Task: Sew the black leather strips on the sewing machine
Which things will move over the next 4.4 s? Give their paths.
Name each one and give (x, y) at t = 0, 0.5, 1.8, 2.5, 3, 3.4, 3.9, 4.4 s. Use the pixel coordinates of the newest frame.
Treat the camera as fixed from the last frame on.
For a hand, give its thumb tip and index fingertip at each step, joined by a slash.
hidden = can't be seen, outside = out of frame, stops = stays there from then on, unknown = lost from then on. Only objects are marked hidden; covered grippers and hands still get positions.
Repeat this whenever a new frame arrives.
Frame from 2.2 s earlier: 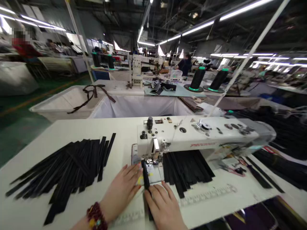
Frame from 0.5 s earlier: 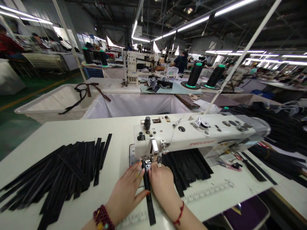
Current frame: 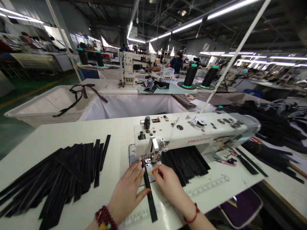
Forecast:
black leather strip: (150, 194) (150, 192) (149, 187) (149, 187) (149, 187) (149, 187) (148, 185) (146, 173)
pink thread snips: (226, 162) (226, 162) (227, 160) (149, 165) (223, 165) (228, 167) stops
left hand: (148, 188)/(145, 170) (147, 187)/(145, 169) (138, 203)/(148, 191) (146, 202)/(154, 193) (111, 192)/(116, 179) (141, 182)/(145, 168) (143, 182)/(144, 167) (142, 176)/(144, 167)
right hand: (156, 169)/(153, 175) (156, 163)/(156, 169) (229, 167)/(220, 163) (150, 165)/(149, 166) (227, 168)/(225, 164) (155, 226)/(154, 208) (157, 210)/(153, 208) (148, 199)/(149, 190)

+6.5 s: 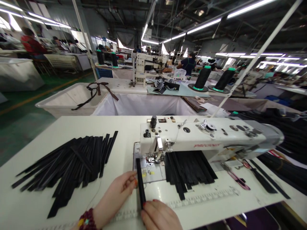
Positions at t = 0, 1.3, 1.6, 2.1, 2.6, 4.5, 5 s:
black leather strip: (141, 182) (149, 179) (149, 171) (150, 163) hidden (113, 158) (113, 158)
left hand: (137, 180)/(140, 178) (142, 184)/(148, 172) (143, 177)/(147, 166) (142, 173)/(146, 167) (142, 172)/(146, 166) (139, 184)/(147, 175) (142, 181)/(148, 170)
right hand: (151, 216)/(144, 211) (151, 211)/(149, 204) (149, 197)/(149, 191) (149, 176)/(147, 175) (151, 176)/(149, 172) unknown

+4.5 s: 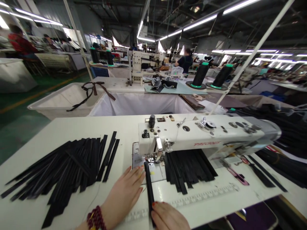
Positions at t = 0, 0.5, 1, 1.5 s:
black leather strip: (149, 188) (149, 185) (149, 188) (149, 179)
left hand: (139, 186)/(147, 175) (142, 182)/(147, 170) (144, 186)/(147, 174) (142, 175)/(146, 166)

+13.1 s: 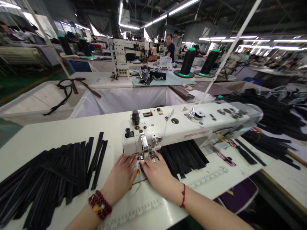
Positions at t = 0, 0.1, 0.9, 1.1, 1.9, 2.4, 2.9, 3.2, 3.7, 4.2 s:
black leather strip: (141, 158) hidden hidden hidden (105, 164) stops
black leather strip: hidden hidden hidden hidden (145, 205) (143, 182) (143, 180) (143, 181) (141, 171) (140, 164)
left hand: (136, 168)/(138, 162) (136, 168)/(138, 162) (136, 168)/(138, 163) (132, 160)/(136, 161) (134, 172)/(140, 164) (136, 176)/(140, 165) (135, 173)/(139, 164) (139, 182)/(141, 170) (135, 174)/(139, 163) (135, 172)/(138, 162)
right hand: (145, 167)/(141, 165) (148, 174)/(142, 170) (160, 194)/(154, 184) (160, 177)/(162, 171) outside (151, 203)/(145, 197) (148, 201)/(143, 197) (148, 214)/(144, 205) (144, 198)/(143, 192) (146, 176)/(140, 173)

